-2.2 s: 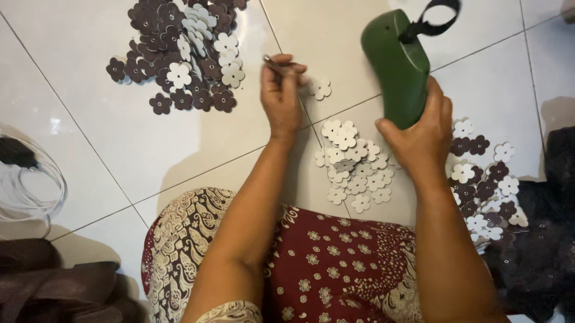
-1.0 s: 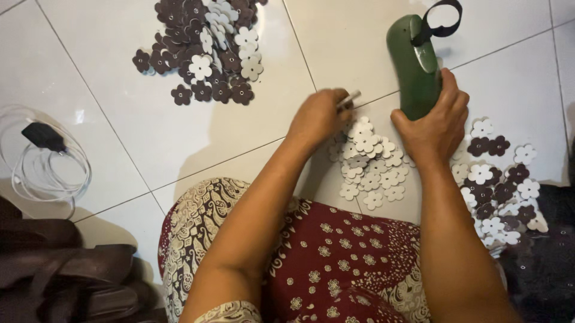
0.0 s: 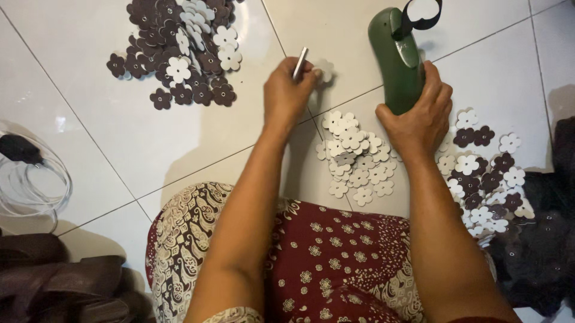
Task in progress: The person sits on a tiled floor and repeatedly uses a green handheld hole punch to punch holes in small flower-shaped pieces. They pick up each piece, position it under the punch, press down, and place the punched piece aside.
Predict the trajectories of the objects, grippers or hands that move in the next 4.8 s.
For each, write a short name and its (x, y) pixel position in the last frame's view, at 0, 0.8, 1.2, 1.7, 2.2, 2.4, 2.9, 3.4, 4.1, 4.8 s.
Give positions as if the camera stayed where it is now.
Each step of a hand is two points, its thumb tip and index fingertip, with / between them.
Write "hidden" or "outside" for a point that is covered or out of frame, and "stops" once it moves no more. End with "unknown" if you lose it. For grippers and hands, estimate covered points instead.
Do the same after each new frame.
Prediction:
green shoe last with black strap: (397, 60) (396, 61) (397, 62) (396, 63) (396, 62) (403, 55) (377, 76) (373, 70) (399, 57) (398, 57)
metal punch rod: (299, 66) (302, 59) (306, 58) (306, 58) (327, 64) (332, 69) (330, 69) (328, 66) (312, 65) (330, 77)
white and brown flower cutout: (323, 70) (324, 79) (324, 79) (324, 79) (324, 79) hidden hidden hidden (322, 77) (340, 117)
left hand: (317, 69)/(308, 68) (317, 56)/(298, 30) (319, 58)/(301, 32) (320, 60)/(304, 32) (327, 77)/(329, 54) (329, 81)/(333, 62) (327, 82)/(329, 63) (326, 76)/(327, 58) (328, 81)/(315, 70) (333, 85)/(333, 83)
right hand: (385, 109)/(430, 63) (385, 109)/(430, 63) (384, 110)/(430, 65) (385, 109)/(430, 64) (384, 110)/(431, 64) (386, 112)/(433, 63) (376, 139)/(418, 76) (367, 130)/(402, 78) (384, 109)/(430, 63) (382, 108)/(430, 63)

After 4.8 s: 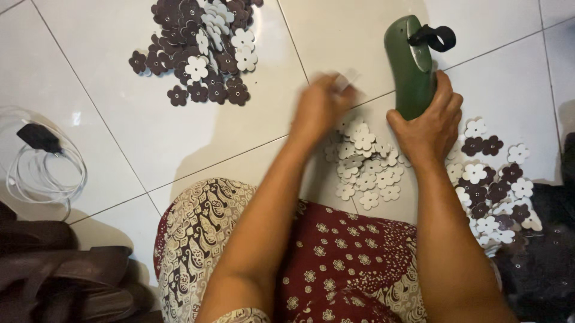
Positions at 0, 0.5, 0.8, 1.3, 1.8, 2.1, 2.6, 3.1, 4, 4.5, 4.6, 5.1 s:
green shoe last with black strap: (411, 66) (410, 69) (410, 71) (410, 72) (409, 74) (409, 74) (411, 74) (418, 65) (390, 73) (411, 67) stops
metal punch rod: (343, 82) (249, 58) (309, 70) (302, 65) (312, 68) (315, 68) (320, 68) (343, 75) (342, 73) (321, 68) (324, 74) (335, 81)
white and brown flower cutout: (245, 59) (293, 69) (323, 76) (336, 86) (336, 86) (336, 86) (336, 86) hidden hidden (335, 85) (335, 85) (344, 78)
left hand: (346, 90)/(346, 88) (255, 65)/(246, 54) (330, 81)/(314, 74) (314, 59)/(301, 35) (325, 58)/(312, 39) (327, 61)/(315, 40) (333, 68)/(324, 47) (344, 81)/(346, 69) (341, 78)/(343, 65) (333, 86)/(318, 64) (335, 88)/(324, 73) (339, 89)/(337, 78)
right hand: (393, 115)/(442, 73) (394, 116)/(440, 74) (393, 118)/(442, 75) (394, 117)/(442, 75) (395, 117)/(441, 75) (395, 118)/(442, 75) (395, 117)/(442, 75) (391, 120)/(434, 79) (378, 133)/(409, 86) (392, 119)/(442, 73) stops

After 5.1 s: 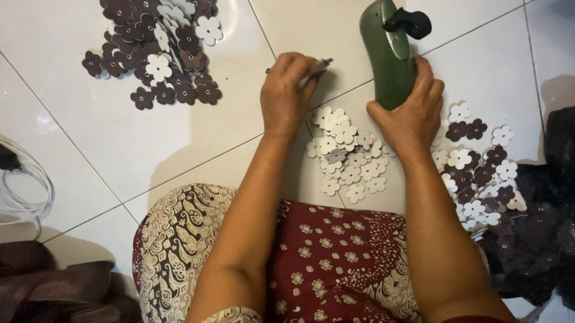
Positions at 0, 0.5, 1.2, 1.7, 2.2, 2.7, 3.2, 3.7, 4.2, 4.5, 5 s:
green shoe last with black strap: (388, 53) (388, 53) (392, 50) (392, 54) (391, 56) (391, 58) (390, 61) (390, 63) (391, 64) (396, 57) (375, 90)
metal punch rod: (312, 70) (317, 106) (344, 112) (157, 29) (231, 44) (298, 57) (302, 64) (304, 64) (317, 72) (336, 86) hidden
white and brown flower cutout: (321, 66) (321, 81) (351, 121) hidden hidden hidden hidden hidden hidden hidden hidden
white and brown flower cutout: hidden hidden hidden hidden (270, 45) (324, 85) (324, 85) (324, 85) (324, 85) hidden hidden
left hand: (316, 78)/(313, 67) (317, 93)/(315, 97) (358, 121)/(353, 109) (192, 35)/(170, 38) (275, 48)/(269, 37) (306, 64)/(313, 48) (313, 63)/(308, 51) (317, 66)/(311, 55) (324, 80)/(323, 66) (330, 92)/(339, 76) (333, 90)/(338, 70)
right hand: (373, 109)/(422, 58) (373, 107)/(421, 56) (375, 104)/(426, 55) (376, 107)/(425, 57) (376, 108)/(424, 60) (375, 109)/(422, 62) (375, 111)/(423, 64) (375, 113)/(423, 65) (375, 112)/(423, 63) (380, 122)/(434, 68) (373, 153)/(415, 88)

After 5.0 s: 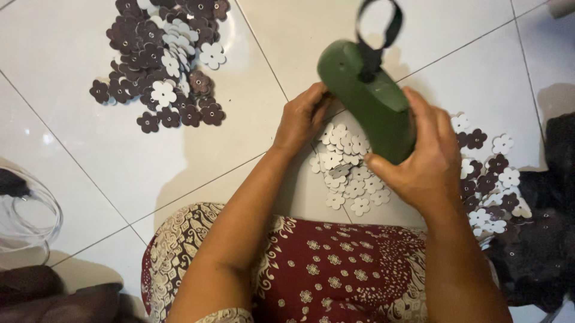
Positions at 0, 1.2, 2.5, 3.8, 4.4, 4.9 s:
green shoe last with black strap: (372, 100) (418, 82) (472, 103) (402, 62) stops
metal punch rod: hidden (320, 86) hidden (178, 85) (206, 84) (304, 105)
white and brown flower cutout: hidden (324, 99) (365, 127) hidden hidden hidden
bunch of white flower cutouts: (350, 168) (350, 168) (373, 175) (380, 186) stops
left hand: (332, 101)/(335, 83) (327, 99)/(318, 88) (355, 141)/(362, 131) (195, 85)/(176, 74) (218, 80)/(219, 75) (304, 110)/(308, 94)
right hand: (373, 160)/(410, 98) (432, 96)/(389, 93) (498, 111)/(441, 92) (391, 111)/(433, 65) (383, 112)/(438, 67) (383, 110)/(432, 69)

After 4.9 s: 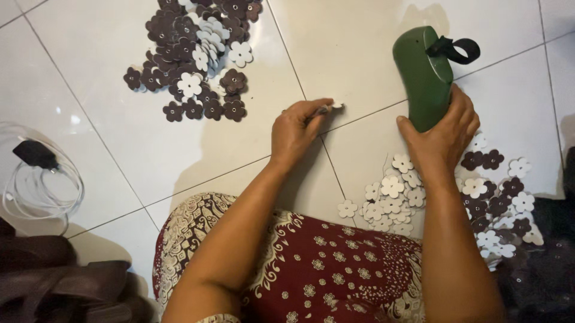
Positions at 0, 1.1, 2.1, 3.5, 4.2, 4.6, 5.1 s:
green shoe last with black strap: (424, 77) (424, 81) (424, 82) (434, 85) (416, 83) stops
metal punch rod: (323, 109) (315, 91) (330, 101) (324, 94) (357, 115) (302, 95) (229, 69)
white and brown flower cutout: (335, 107) (337, 110) (337, 110) (337, 110) (360, 129) (370, 172) (370, 172)
left hand: (323, 114)/(329, 99) (318, 92)/(310, 74) (334, 107)/(335, 91) (327, 98)/(330, 84) (362, 141)/(357, 124) (254, 88)/(233, 62) (232, 75)/(223, 77)
right hand: (401, 121)/(454, 85) (402, 126)/(458, 88) (403, 125)/(457, 88) (405, 137)/(450, 98) (408, 127)/(448, 92) stops

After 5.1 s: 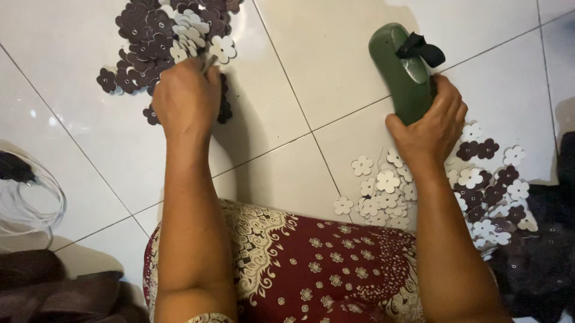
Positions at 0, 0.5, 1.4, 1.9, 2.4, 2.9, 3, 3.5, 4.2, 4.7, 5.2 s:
green shoe last with black strap: (402, 73) (401, 74) (402, 74) (402, 74) (401, 73) (403, 70) (409, 67) (386, 95) (413, 72) (415, 69) (414, 67)
metal punch rod: (208, 65) (313, 82) (305, 78) (307, 79) (309, 80) (332, 95) (335, 96) (337, 94) (295, 71) (327, 89) (270, 44)
white and brown flower cutout: hidden (328, 92) (328, 96) (328, 96) (328, 96) (328, 96) (328, 96) (328, 96) (328, 96) (332, 102) (370, 169)
left hand: (213, 70)/(203, 72) (322, 85)/(317, 86) (316, 81)/(308, 68) (319, 82)/(311, 70) (323, 85)/(315, 75) (336, 101)/(338, 88) (334, 103)/(339, 89) (336, 101)/(337, 87) (301, 76)/(304, 67) (339, 107)/(326, 97) (280, 59)/(270, 46)
right hand: (396, 118)/(438, 77) (396, 116)/(437, 81) (399, 120)/(438, 82) (398, 120)/(438, 82) (399, 120)/(438, 82) (395, 120)/(439, 77) (394, 126)/(436, 82) (388, 143)/(423, 93) (402, 122)/(449, 82) (400, 114)/(446, 78) (401, 114)/(446, 80)

